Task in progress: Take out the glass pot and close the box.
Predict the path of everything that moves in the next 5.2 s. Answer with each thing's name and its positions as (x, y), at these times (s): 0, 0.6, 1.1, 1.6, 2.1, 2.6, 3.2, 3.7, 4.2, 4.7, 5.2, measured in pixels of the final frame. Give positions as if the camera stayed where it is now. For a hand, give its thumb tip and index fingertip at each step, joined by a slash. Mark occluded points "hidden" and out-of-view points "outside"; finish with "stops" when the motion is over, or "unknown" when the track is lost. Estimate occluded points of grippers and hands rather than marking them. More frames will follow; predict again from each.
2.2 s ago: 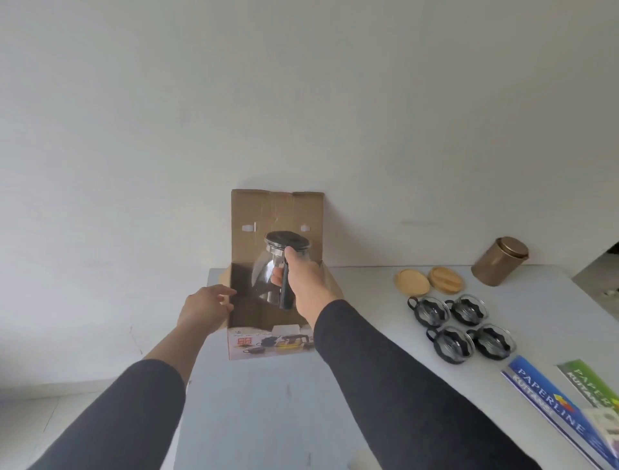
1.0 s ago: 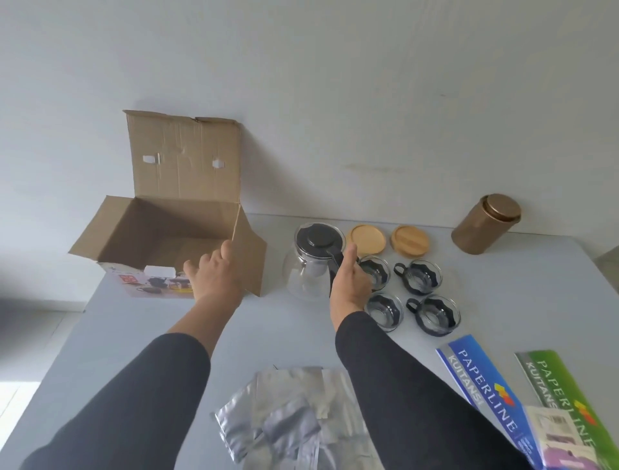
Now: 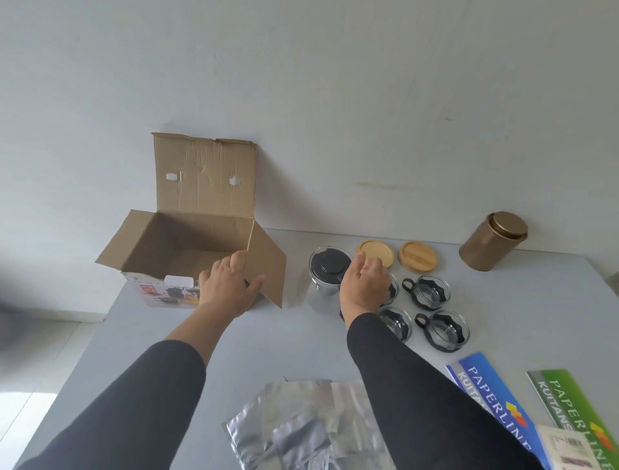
red cardboard box: (192, 262) (196, 258) (193, 258) (178, 257) (195, 253) (189, 255) (175, 259) (174, 259) (172, 256) (171, 254) (164, 253)
left hand: (261, 271)/(242, 250) (114, 255)/(90, 235) (117, 262)/(104, 239) (136, 249)/(136, 239) (127, 174)/(146, 189) (106, 175)/(153, 195) (137, 258)/(138, 238) (136, 260)/(142, 238) (136, 259)/(133, 239) (129, 259)/(135, 241) (131, 257)/(134, 238)
right hand: (363, 252)/(358, 270) (233, 253)/(227, 266) (214, 259)/(237, 271) (194, 249)/(197, 253) (222, 196)/(236, 204) (251, 184)/(238, 203) (196, 260)/(213, 250) (208, 269)/(212, 252) (212, 269)/(216, 254) (203, 264)/(213, 256) (174, 273)/(178, 277)

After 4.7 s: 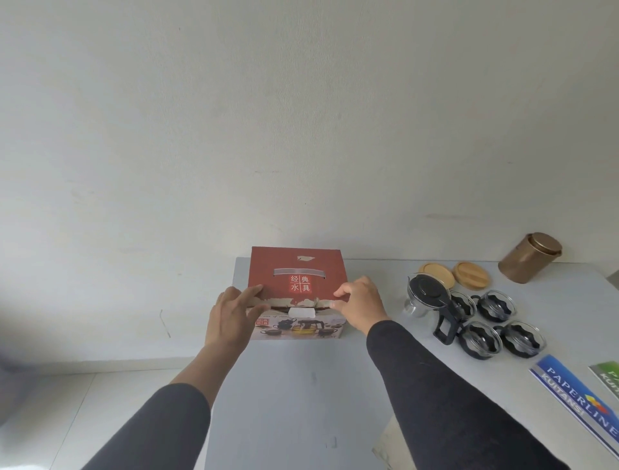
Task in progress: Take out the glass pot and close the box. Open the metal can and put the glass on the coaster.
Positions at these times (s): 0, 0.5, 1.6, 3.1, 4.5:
red cardboard box: (298, 293) (297, 292) (294, 274) (289, 261) (289, 261)
left hand: (264, 300)/(260, 283) (265, 298)/(260, 279) (268, 276)/(267, 266) (421, 252)/(410, 240) (556, 279)/(532, 258)
right hand: (332, 300)/(335, 291) (310, 310)/(315, 313) (312, 283)/(314, 262) (470, 269)/(474, 241) (576, 254)/(575, 241)

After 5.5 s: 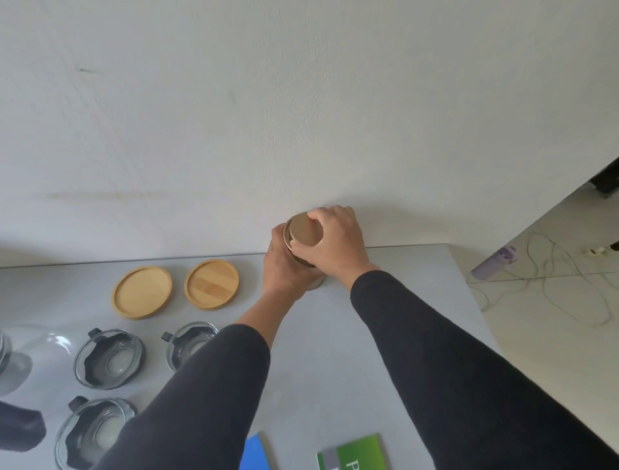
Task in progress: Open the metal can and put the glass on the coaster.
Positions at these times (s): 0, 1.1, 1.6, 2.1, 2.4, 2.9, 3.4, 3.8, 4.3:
bronze metal can lid: (305, 233) (316, 328) (322, 326) stops
glass cup with black handle: (192, 344) (192, 344) (192, 344) (192, 344) (192, 344) (174, 341) (251, 368) (261, 397) (263, 402)
round wooden coaster: (212, 283) (212, 283) (212, 283) (212, 283) (212, 283) (212, 283) (212, 283) (212, 283) (195, 282)
left hand: (333, 263)/(295, 226) (268, 336)/(271, 313) (199, 431)/(194, 406) outside outside outside outside outside outside
right hand: (292, 237)/(309, 211) (304, 343)/(325, 304) (300, 378)/(317, 346) (233, 397)/(249, 361) (177, 374)/(198, 318) (146, 374)/(168, 314) (227, 402)/(242, 346) (227, 422)/(245, 359) (176, 307)/(193, 266)

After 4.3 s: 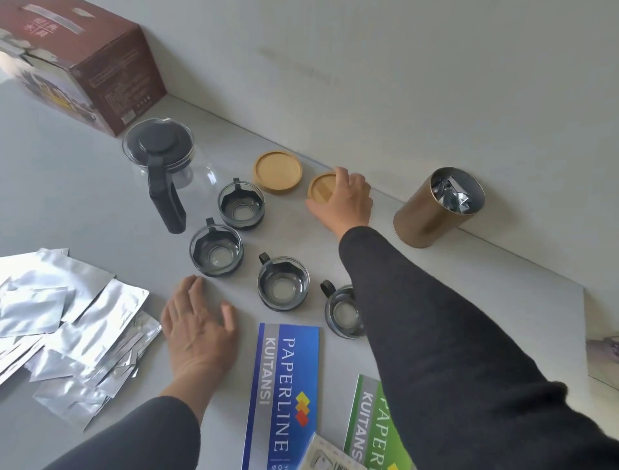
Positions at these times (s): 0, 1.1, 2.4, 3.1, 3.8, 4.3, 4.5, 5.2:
glass cup with black handle: (345, 310) (345, 310) (344, 176) (337, 179) stops
glass cup with black handle: (283, 282) (283, 282) (283, 282) (283, 282) (274, 284) (304, 230) (305, 234) (289, 231)
round wooden coaster: (326, 190) (300, 239) (295, 242) stops
right hand: (309, 200)/(335, 175) (298, 253)/(301, 205) (315, 186)/(367, 161) (316, 188)/(362, 161) (239, 295)/(285, 252) (275, 238)/(317, 202) (278, 239)/(319, 206) (284, 254)/(324, 223)

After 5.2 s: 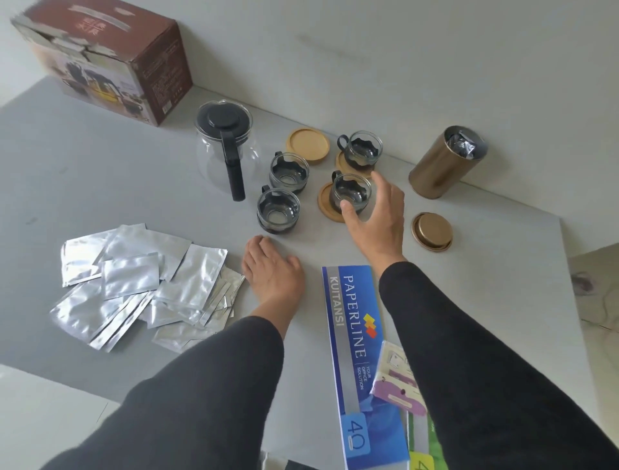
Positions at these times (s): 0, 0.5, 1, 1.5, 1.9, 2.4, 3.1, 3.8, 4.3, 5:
glass cup with black handle: (362, 150) (362, 150) (362, 150) (362, 150) (362, 150) (362, 150) (362, 150) (364, 142) (366, 144) (363, 137)
glass cup with black handle: (288, 172) (288, 172) (288, 172) (286, 166) (315, 157) (337, 246) (346, 240) stops
left hand: (285, 256)/(264, 240) (240, 226)/(222, 203) (234, 201)/(198, 179) (234, 201)/(201, 181) (235, 202)/(201, 180) (231, 208)/(200, 182) (216, 196)/(190, 182) stops
right hand: (344, 201)/(373, 173) (316, 156)/(337, 129) (281, 158)/(304, 134) (262, 170)/(295, 144) (285, 160)/(330, 131) (306, 248)/(354, 223) (352, 203)/(379, 193) (324, 137)/(333, 130) (334, 148)/(338, 145) (289, 154)/(311, 119)

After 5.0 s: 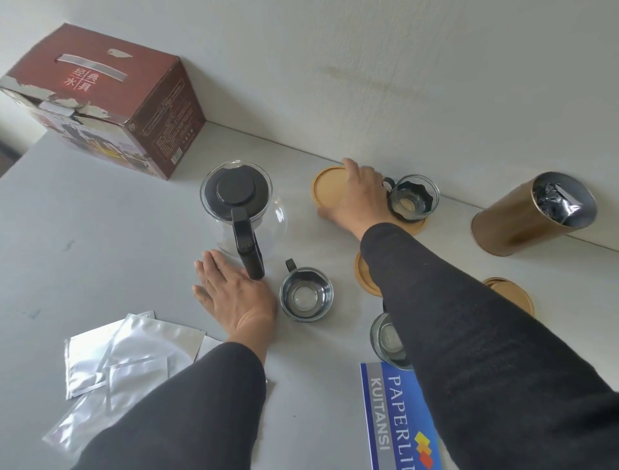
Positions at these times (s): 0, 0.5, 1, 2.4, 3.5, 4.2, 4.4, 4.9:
glass cup with black handle: (389, 339) (389, 339) (389, 339) (377, 232) (352, 184) (348, 190) stops
glass cup with black handle: (306, 294) (306, 294) (306, 294) (306, 294) (306, 294) (306, 294) (298, 290) (317, 241)
round wooden coaster: (334, 188) (314, 240) stops
left hand: (236, 272)/(205, 252) (235, 270)/(206, 252) (235, 274)/(204, 255) (235, 280)/(209, 256) (241, 274)/(214, 250) stops
right hand: (318, 211)/(344, 162) (320, 269)/(305, 212) (343, 252)/(360, 206) (339, 251)/(401, 210) (336, 188)/(372, 153) (273, 299)/(298, 253) (267, 312)/(299, 262) (291, 261)/(318, 214)

